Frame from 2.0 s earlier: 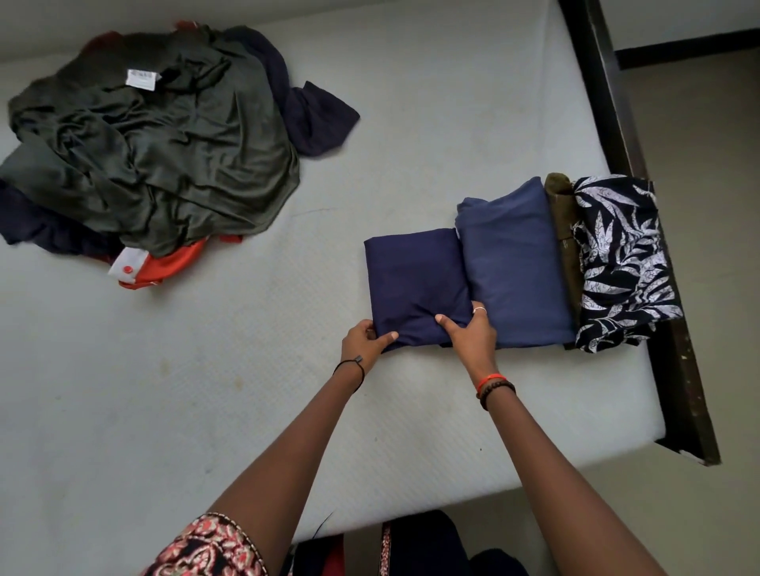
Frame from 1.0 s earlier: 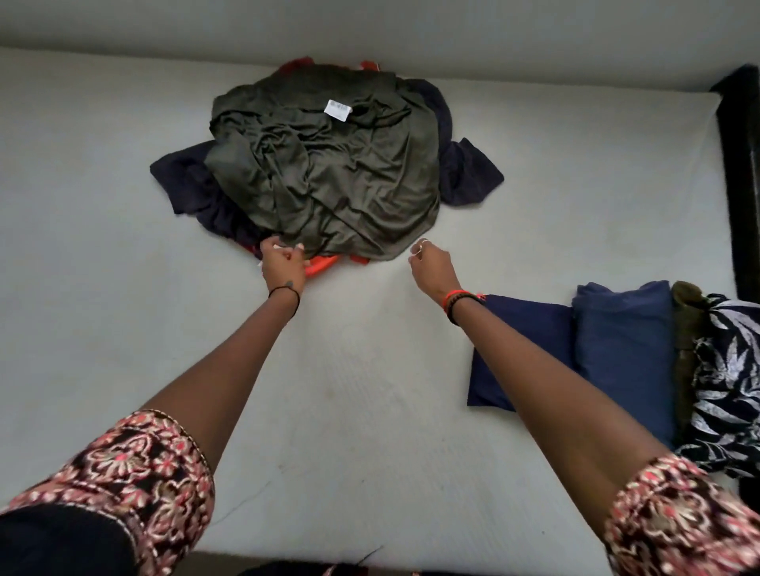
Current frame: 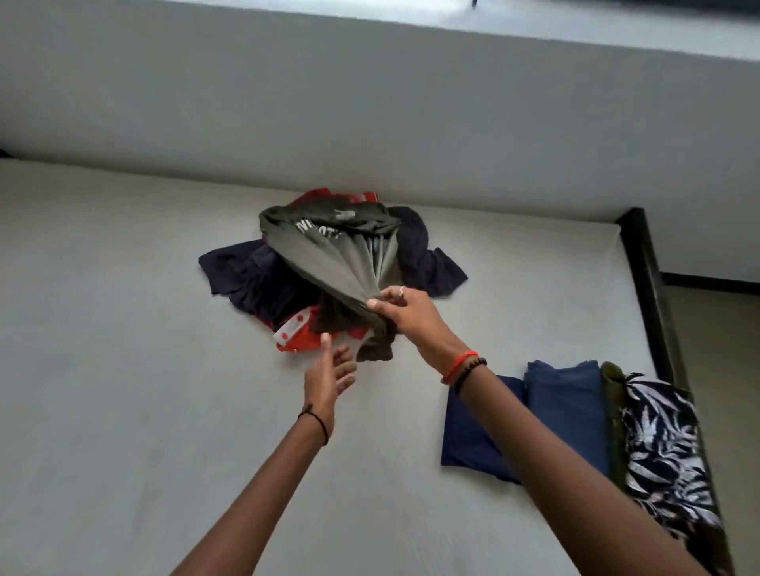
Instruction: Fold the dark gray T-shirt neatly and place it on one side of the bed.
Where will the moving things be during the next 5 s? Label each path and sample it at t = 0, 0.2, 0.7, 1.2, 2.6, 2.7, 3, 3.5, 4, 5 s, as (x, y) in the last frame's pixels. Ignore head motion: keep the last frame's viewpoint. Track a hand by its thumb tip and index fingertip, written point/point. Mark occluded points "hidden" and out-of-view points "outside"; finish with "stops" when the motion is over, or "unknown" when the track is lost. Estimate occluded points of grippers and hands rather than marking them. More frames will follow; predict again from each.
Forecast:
olive gray T-shirt with white lettering: (344, 261) (346, 287) (473, 365) (655, 479) (746, 262) (746, 264) (741, 338) (666, 278) (649, 95) (649, 252)
left hand: (328, 333)/(352, 347) (317, 305)/(364, 320) (523, 362)/(514, 320) outside (730, 271)/(759, 53) (728, 220)/(735, 168) outside unknown
right hand: (368, 304)/(371, 311) (383, 372)/(381, 373) (602, 302)/(574, 331) (679, 376)/(671, 385) unknown

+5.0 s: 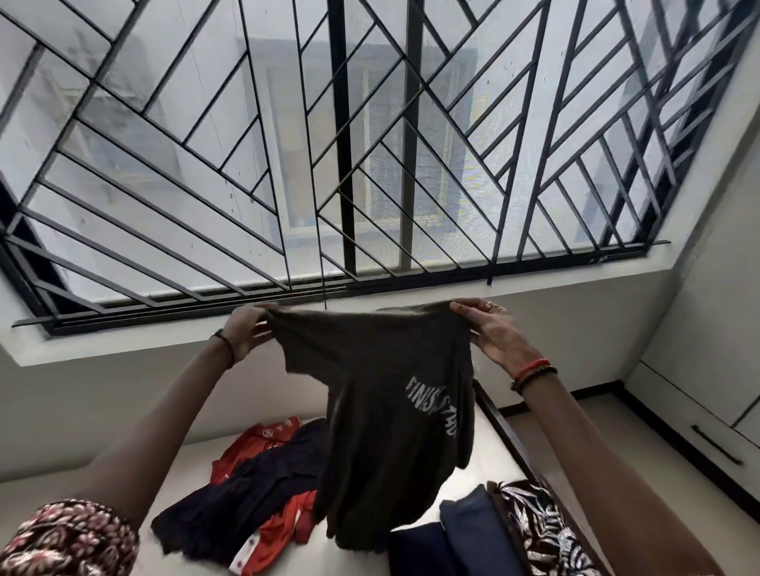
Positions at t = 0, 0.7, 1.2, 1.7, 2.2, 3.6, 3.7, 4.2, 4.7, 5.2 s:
olive gray T-shirt with white lettering: (392, 410) (416, 421) (383, 400) (361, 368) (367, 387) (393, 403) (392, 404) (399, 417) (391, 404) (402, 409)
left hand: (268, 319)/(281, 308) (428, 321)/(415, 322) (399, 256)/(408, 248) (308, 233)/(319, 230) (287, 272)/(304, 264) (314, 305)/(324, 291) (310, 307)/(319, 307) (359, 293)/(362, 294) (385, 298)/(392, 296) (395, 288)/(399, 291)
right hand: (451, 311)/(453, 304) (420, 305)/(420, 302) (427, 318)/(411, 329) (429, 360)/(428, 363) (441, 334)/(431, 319) (472, 294)/(464, 286) (474, 298)/(469, 291) (410, 295)/(426, 297) (393, 290)/(396, 298) (397, 276)/(391, 276)

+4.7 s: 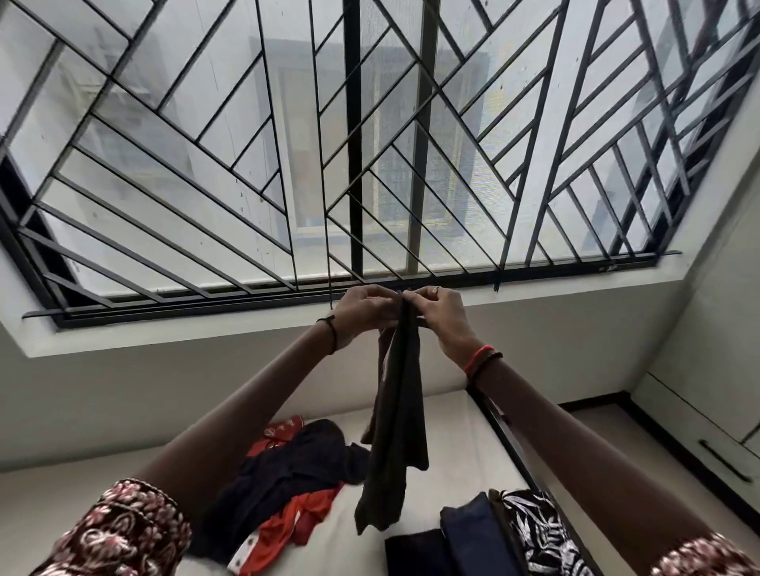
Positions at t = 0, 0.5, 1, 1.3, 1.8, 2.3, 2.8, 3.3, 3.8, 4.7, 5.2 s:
olive gray T-shirt with white lettering: (397, 410) (408, 415) (384, 384) (374, 369) (368, 366) (360, 375) (343, 372) (345, 357) (342, 359) (321, 357) (366, 366)
left hand: (394, 302)/(401, 300) (404, 292)/(408, 296) (409, 261)/(408, 255) (403, 250)/(399, 250) (366, 232)/(370, 242) (354, 217)/(360, 223) (313, 222)/(319, 227) (342, 220)/(348, 225) (339, 211)/(345, 217) (279, 227)/(289, 233) (268, 270)/(267, 279)
right hand: (402, 294)/(404, 303) (407, 280)/(401, 280) (428, 353)/(427, 336) (425, 377)/(422, 370) (409, 367)/(419, 357) (373, 407)/(398, 351) (408, 412)/(401, 363) (431, 364)/(426, 364) (384, 391)/(385, 397) (429, 377)/(429, 367) (464, 327)/(464, 320)

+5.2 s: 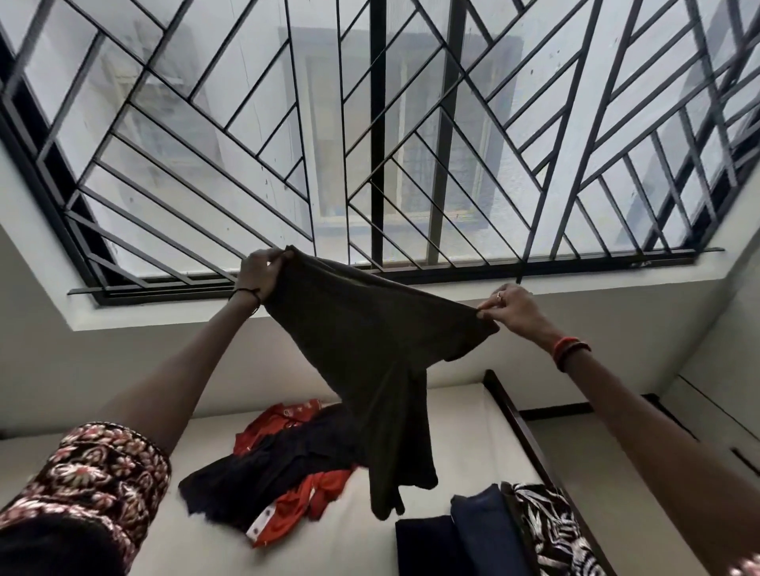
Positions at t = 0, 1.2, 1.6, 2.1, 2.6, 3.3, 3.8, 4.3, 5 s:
olive gray T-shirt with white lettering: (380, 350) (353, 401) (301, 456) (313, 493) (349, 383) outside outside outside outside
left hand: (288, 254)/(287, 263) (273, 303)/(282, 294) (220, 341)/(233, 321) (245, 353)/(254, 353) (266, 307)/(268, 308) outside outside outside outside
right hand: (480, 316)/(479, 309) (470, 379)/(456, 376) (476, 417)/(462, 410) (442, 432)/(437, 429) (465, 370)/(456, 361) outside outside outside outside

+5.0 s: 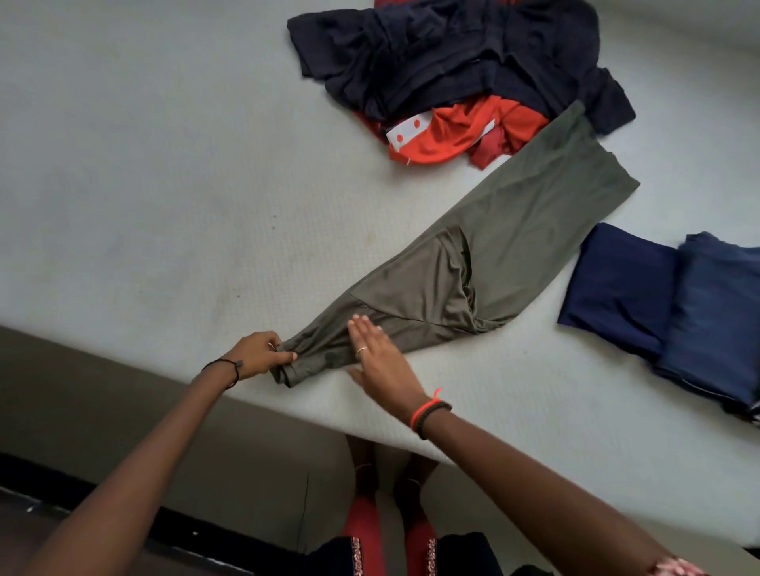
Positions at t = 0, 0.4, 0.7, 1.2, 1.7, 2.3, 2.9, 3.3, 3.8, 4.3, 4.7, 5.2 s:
olive gray T-shirt with white lettering: (463, 261) (462, 269) (458, 298) (472, 295) (472, 291) (481, 286) (470, 343) (480, 332) (482, 328) (480, 317) (461, 365) (473, 334)
left hand: (295, 356)/(280, 357) (314, 366)/(294, 349) (345, 334)/(350, 343) (358, 333)/(369, 369) (366, 365)/(368, 328) (349, 378)/(384, 350) (377, 441)/(382, 426) (435, 328)/(406, 348) (431, 331)/(421, 290) (390, 359)/(424, 332) (383, 400)/(380, 400) (434, 280)/(429, 284)
right hand: (349, 374)/(354, 325) (329, 384)/(322, 344) (326, 446)/(317, 388) (406, 358)/(402, 355) (433, 333)/(456, 312) (403, 404)/(410, 377) (430, 471)/(417, 459) (495, 360)/(486, 354) (480, 361)/(500, 336) (477, 408)/(470, 368) (464, 446)/(451, 400) (534, 322)/(534, 317)

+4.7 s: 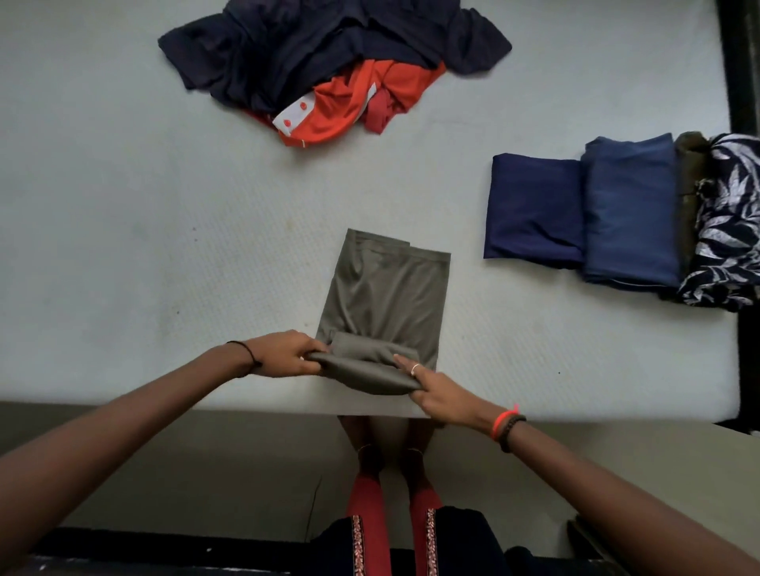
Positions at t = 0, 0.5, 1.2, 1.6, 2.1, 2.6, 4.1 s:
olive gray T-shirt with white lettering: (384, 315) (394, 286) (388, 283) (386, 279) (437, 280) (546, 200) (554, 190)
left hand: (322, 367)/(324, 370) (350, 246)/(347, 252) (373, 302)/(377, 317) (380, 279)/(379, 269) (425, 274)/(442, 260) (533, 176)/(539, 176) (394, 193)/(412, 196)
right hand: (413, 391)/(396, 353) (455, 261)/(452, 255) (390, 262)/(407, 236) (389, 254)/(408, 240) (475, 265)/(445, 274) (570, 204)/(567, 198) (488, 197)/(491, 169)

